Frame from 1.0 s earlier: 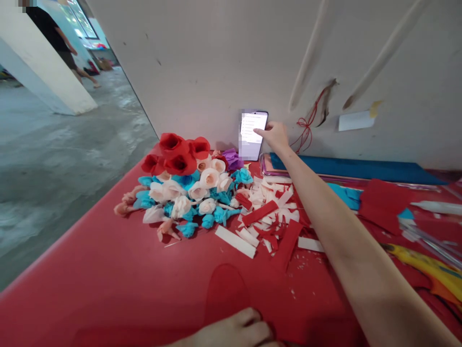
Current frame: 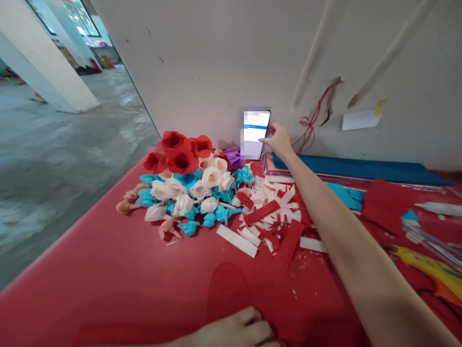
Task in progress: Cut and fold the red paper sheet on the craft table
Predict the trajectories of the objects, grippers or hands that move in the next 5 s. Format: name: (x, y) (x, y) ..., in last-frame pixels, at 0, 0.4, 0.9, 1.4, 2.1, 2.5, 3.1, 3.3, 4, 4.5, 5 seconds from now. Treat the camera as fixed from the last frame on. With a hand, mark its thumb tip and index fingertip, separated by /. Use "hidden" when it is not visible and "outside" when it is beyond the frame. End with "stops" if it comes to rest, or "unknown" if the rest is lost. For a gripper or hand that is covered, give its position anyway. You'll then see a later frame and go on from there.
long red paper sheet: (289, 326) (289, 326) (289, 326) (289, 326) outside outside outside outside (279, 331) (286, 324) (294, 342)
left hand: outside outside outside outside outside outside/(287, 315) outside outside/(315, 346) (345, 325)/(355, 333) (345, 309)/(330, 292) outside/(323, 346)
right hand: (260, 140)/(264, 129) (265, 141)/(269, 136) (364, 264)/(355, 267) outside outside outside outside outside outside outside outside

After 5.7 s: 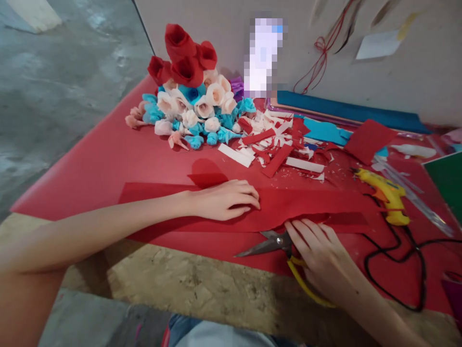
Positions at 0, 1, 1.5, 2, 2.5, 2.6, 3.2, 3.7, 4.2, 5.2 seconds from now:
scissors with yellow and red handles: (286, 242) (279, 241) (281, 243) (265, 236) (268, 245) (268, 247) (254, 238) (253, 244) (239, 238) (254, 246)
long red paper sheet: (263, 209) (266, 208) (266, 210) (265, 205) (266, 208) (265, 208) (265, 205) (264, 206) (263, 205) (253, 211)
left hand: (250, 207)/(262, 210) (249, 206)/(263, 212) (249, 205)/(263, 212) (250, 205)/(262, 210) (250, 204)/(262, 212) (250, 203)/(262, 212) (250, 203)/(262, 211) (248, 202)/(262, 210) (251, 203)/(261, 210) (241, 209)/(242, 222)
right hand: (300, 247)/(287, 224) (293, 241)/(280, 227) (299, 244)/(283, 226) (278, 237)/(266, 216) (286, 242)/(270, 226) (288, 242)/(271, 224) (269, 233)/(255, 217) (271, 237)/(258, 221) (254, 237)/(242, 218) (274, 244)/(256, 230)

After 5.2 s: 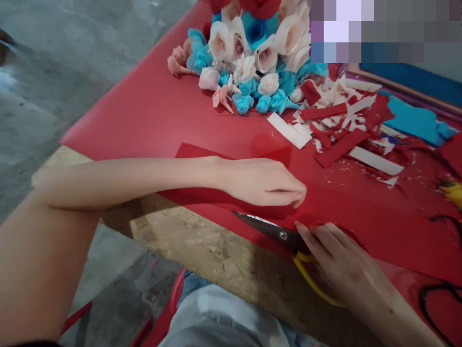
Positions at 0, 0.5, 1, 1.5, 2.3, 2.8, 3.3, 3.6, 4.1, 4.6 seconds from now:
scissors with yellow and red handles: (294, 240) (311, 250) (291, 238) (291, 240) (279, 234) (276, 233) (264, 228) (264, 229) (266, 235) (297, 244)
long red paper sheet: (318, 205) (316, 208) (314, 203) (312, 206) (308, 201) (306, 198) (303, 194) (304, 197) (345, 218) (341, 220)
left hand: (302, 199)/(294, 213) (268, 197)/(274, 209) (269, 196)/(275, 208) (269, 195)/(274, 209) (270, 195)/(274, 205) (270, 193)/(274, 204) (270, 194)/(273, 205) (269, 193)/(275, 205) (279, 191)/(288, 204) (258, 192)/(268, 204)
right hand: (322, 246)/(300, 224) (334, 253)/(319, 227) (311, 239)/(295, 214) (313, 245)/(300, 222) (303, 233)/(285, 213) (295, 233)/(285, 209) (284, 227)/(271, 205) (288, 233)/(272, 213) (282, 234)/(273, 211) (326, 252)/(308, 225)

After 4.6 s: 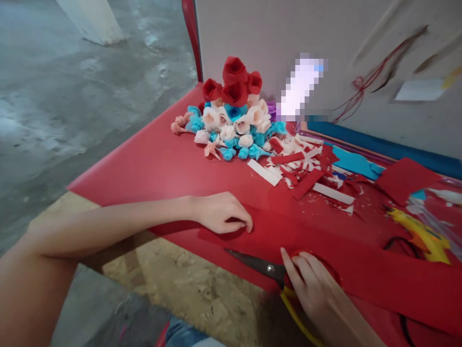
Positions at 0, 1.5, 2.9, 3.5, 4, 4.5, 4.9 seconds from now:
scissors with yellow and red handles: (280, 274) (261, 263) (251, 257) (247, 256) (241, 267) (326, 232) (315, 182)
long red paper sheet: (307, 246) (271, 230) (263, 228) (262, 227) (262, 230) (298, 250) (282, 244)
left hand: (242, 225)/(251, 236) (241, 222)/(248, 233) (240, 221)/(243, 232) (240, 220)/(242, 231) (240, 221)/(242, 232) (247, 223)/(257, 229) (251, 228)/(237, 230)
right hand: (304, 279)/(287, 254) (282, 260)/(267, 236) (271, 261)/(256, 238) (262, 261)/(253, 234) (266, 268)/(248, 249) (335, 244)/(329, 227) (315, 188)/(321, 184)

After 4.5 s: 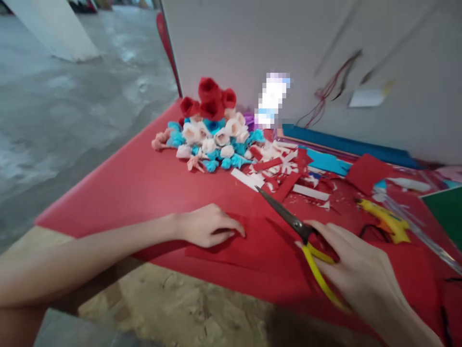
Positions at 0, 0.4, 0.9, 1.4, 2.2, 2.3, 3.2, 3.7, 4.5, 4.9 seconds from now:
scissors with yellow and red handles: (304, 231) (290, 184) (287, 173) stops
long red paper sheet: (282, 253) (267, 249) (277, 254) (283, 247) (281, 247) (283, 248) (281, 247) (284, 249) (286, 262) (280, 248)
left hand: (232, 233)/(243, 238) (236, 238)/(223, 242) (238, 279)/(243, 271) (242, 259)/(244, 263) (247, 266)/(245, 269) (247, 267)/(246, 271) (246, 275)/(255, 270) (231, 274)/(263, 275) (246, 309)/(274, 302) (232, 285)/(243, 279)
right hand: (312, 242)/(307, 226) (293, 190)/(298, 185) (308, 190)/(309, 182) (414, 283)/(406, 286) (418, 277)/(413, 275) (424, 277)/(417, 274) (431, 250)/(425, 251) outside unknown

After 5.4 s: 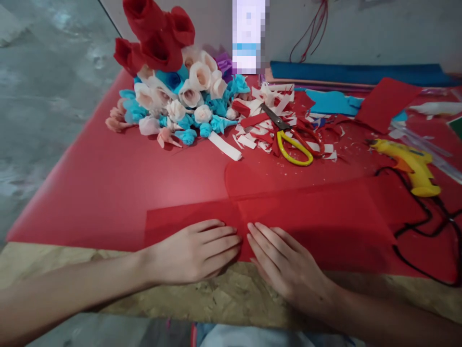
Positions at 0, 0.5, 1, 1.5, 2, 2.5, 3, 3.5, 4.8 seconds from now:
long red paper sheet: (274, 218) (276, 222) (274, 221) (276, 221) (266, 220) (278, 220) (281, 224) (312, 214) (305, 227)
left hand: (227, 261)/(237, 252) (227, 258)/(234, 251) (226, 258)/(234, 251) (225, 259)/(237, 250) (236, 263)/(248, 246) (215, 254)/(244, 247) unknown
right hand: (260, 261)/(248, 239) (251, 263)/(244, 237) (249, 265)/(242, 237) (248, 267)/(242, 238) (284, 275)/(276, 227) (332, 246)/(342, 206) (340, 246)/(349, 203) (332, 247)/(342, 201) (379, 250)/(376, 218)

